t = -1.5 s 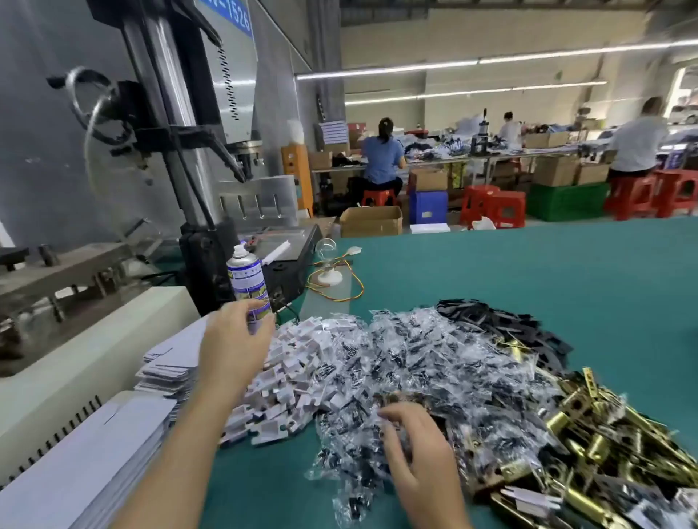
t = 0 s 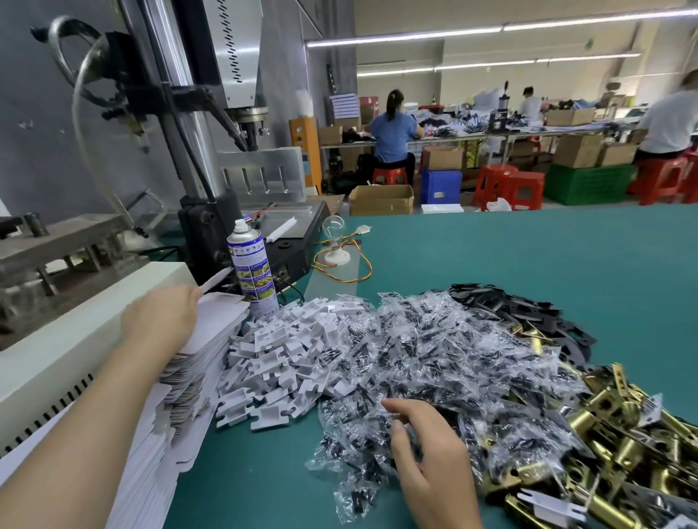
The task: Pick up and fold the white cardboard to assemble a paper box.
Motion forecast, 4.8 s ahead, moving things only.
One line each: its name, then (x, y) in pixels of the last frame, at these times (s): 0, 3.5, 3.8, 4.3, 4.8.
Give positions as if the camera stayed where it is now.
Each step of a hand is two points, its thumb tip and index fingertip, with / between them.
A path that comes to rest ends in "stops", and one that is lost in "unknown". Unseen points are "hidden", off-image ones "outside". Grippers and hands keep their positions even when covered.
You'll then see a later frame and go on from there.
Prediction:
white cardboard box: (205, 286) (439, 457) (449, 440) (438, 435) (425, 445)
left hand: (192, 286)/(186, 299) (453, 480)/(405, 372) (451, 460)/(432, 395) (436, 442)/(432, 408) (419, 435)/(383, 351)
right hand: (391, 425)/(377, 402) (497, 412)/(418, 392) (459, 443)/(422, 405) (464, 419)/(436, 398) (438, 429)/(468, 363)

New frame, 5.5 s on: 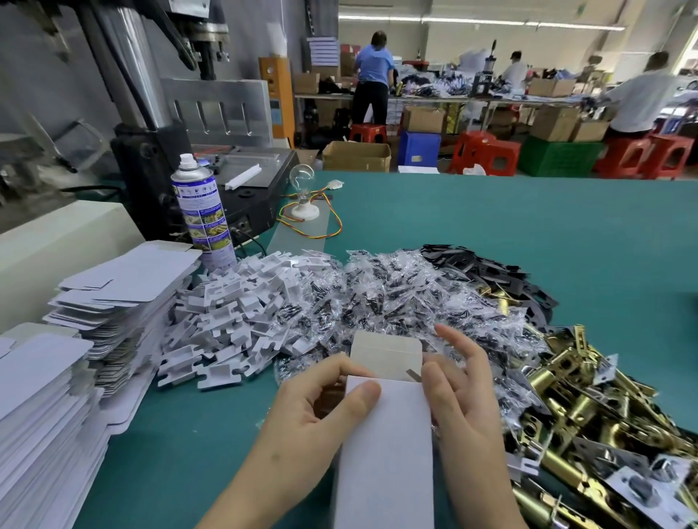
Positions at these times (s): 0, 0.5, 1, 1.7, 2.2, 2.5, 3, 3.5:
white cardboard box: (385, 442) (380, 453) (383, 457) (369, 463) (365, 453) (363, 450) (363, 453) (355, 460)
left hand: (376, 390)/(379, 398) (382, 393)/(393, 393) (384, 395)/(396, 376) (363, 373)/(363, 374) (344, 360)/(340, 373) (330, 358)/(325, 373) (338, 371)/(340, 372) (337, 385)/(342, 376)
right hand: (420, 367)/(422, 333) (406, 369)/(411, 362) (403, 398)/(396, 377) (388, 388)/(374, 373) (368, 386)/(379, 362) (371, 404)/(367, 365) (363, 413)/(375, 354) (353, 425)/(364, 364)

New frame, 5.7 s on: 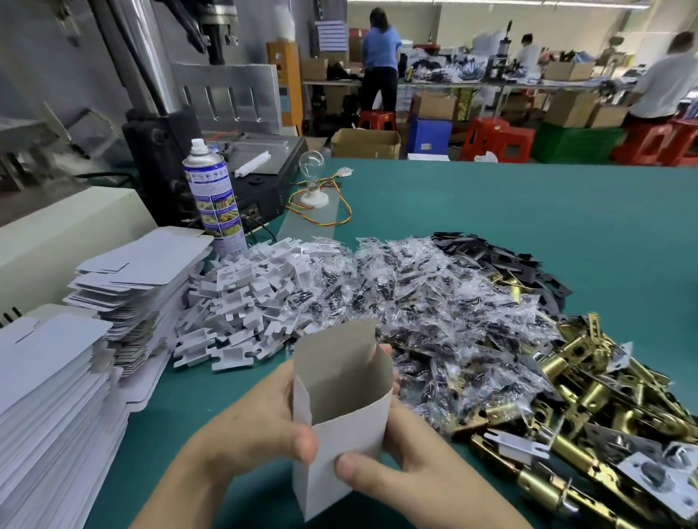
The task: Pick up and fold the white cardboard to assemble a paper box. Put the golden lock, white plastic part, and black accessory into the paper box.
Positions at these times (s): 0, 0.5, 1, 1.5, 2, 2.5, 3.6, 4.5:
white cardboard box: (339, 425) (341, 403) (384, 419) (392, 431) (393, 434) (397, 441) (387, 441) (379, 433)
golden lock latch: (562, 361) (562, 361) (562, 361) (562, 363) (565, 370) (598, 355) (405, 393) (394, 405)
right hand: (328, 459)/(323, 369) (327, 458)/(334, 376) (579, 331)/(573, 326) (579, 368)/(545, 342) (588, 354)/(569, 328) (627, 324)/(615, 298) (442, 351)/(452, 315) (429, 304)/(405, 288)

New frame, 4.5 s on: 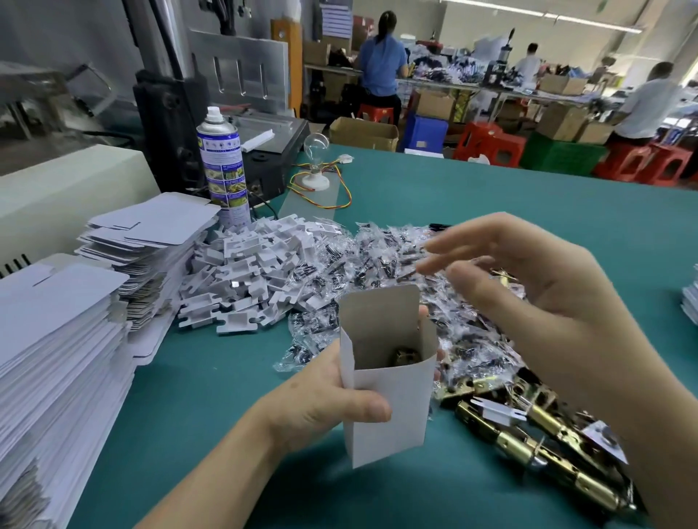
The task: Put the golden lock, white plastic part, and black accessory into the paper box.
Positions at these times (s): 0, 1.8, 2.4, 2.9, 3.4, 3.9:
white cardboard box: (387, 384) (377, 394) (326, 358) (354, 385) (371, 410) (367, 406)
golden lock latch: (405, 358) (365, 384) (298, 350) (329, 378) (350, 402) (348, 398)
white plastic part: hidden hidden (302, 237) (303, 243) (358, 262) (394, 365)
left hand: (411, 399)/(409, 331) (400, 427)/(437, 337) (347, 362)/(381, 305) (345, 417)/(395, 336) (360, 443)/(361, 432) (370, 454)/(325, 449)
right hand: (449, 265)/(431, 249) (416, 357)/(373, 355) (294, 239)/(295, 227) (301, 235)/(302, 236) (371, 245)/(357, 261) (415, 354)/(409, 347)

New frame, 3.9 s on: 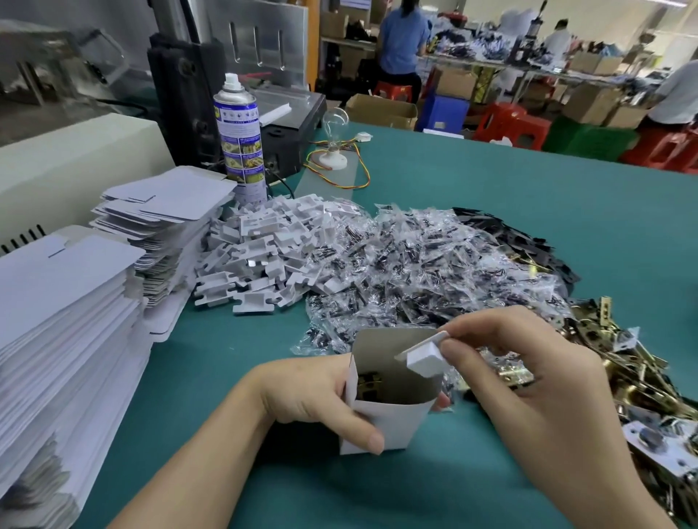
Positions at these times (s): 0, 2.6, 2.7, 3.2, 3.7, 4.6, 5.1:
white plastic part: (426, 356) hidden hidden (393, 395) stops
black strike plate: hidden hidden hidden (518, 243) (526, 218) (503, 238) (482, 251)
right hand: (450, 345)/(444, 338) (519, 245)/(519, 248) (516, 242)/(516, 246) (508, 244)/(515, 241) (520, 214)/(530, 206) (508, 242)/(496, 223) (511, 281)/(479, 241)

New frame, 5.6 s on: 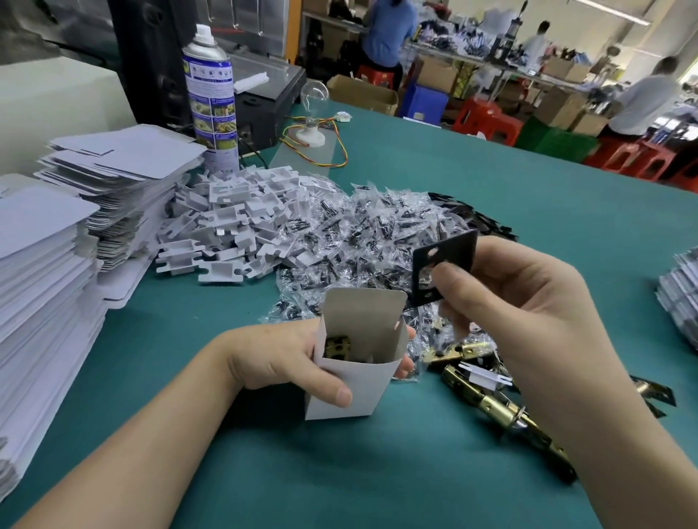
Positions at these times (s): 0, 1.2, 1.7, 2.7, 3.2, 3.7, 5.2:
golden lock latch: (337, 349) (340, 354) (341, 353) (343, 354) (343, 353) (351, 357) (347, 350)
black strike plate: (442, 267) (376, 349) (371, 351) (370, 349) (366, 348) (367, 361) hidden
left hand: (356, 394)/(405, 365) (356, 413)/(340, 405) (347, 408)/(346, 390) (350, 407)/(338, 387) (352, 398)/(362, 370) (352, 421)/(318, 400) (370, 402)/(366, 364)
right hand: (436, 272)/(425, 262) (390, 335)/(394, 342) (387, 336)/(386, 345) (389, 327)/(384, 334) (379, 343)/(372, 336) (370, 361)/(382, 370) (427, 230)/(424, 237)

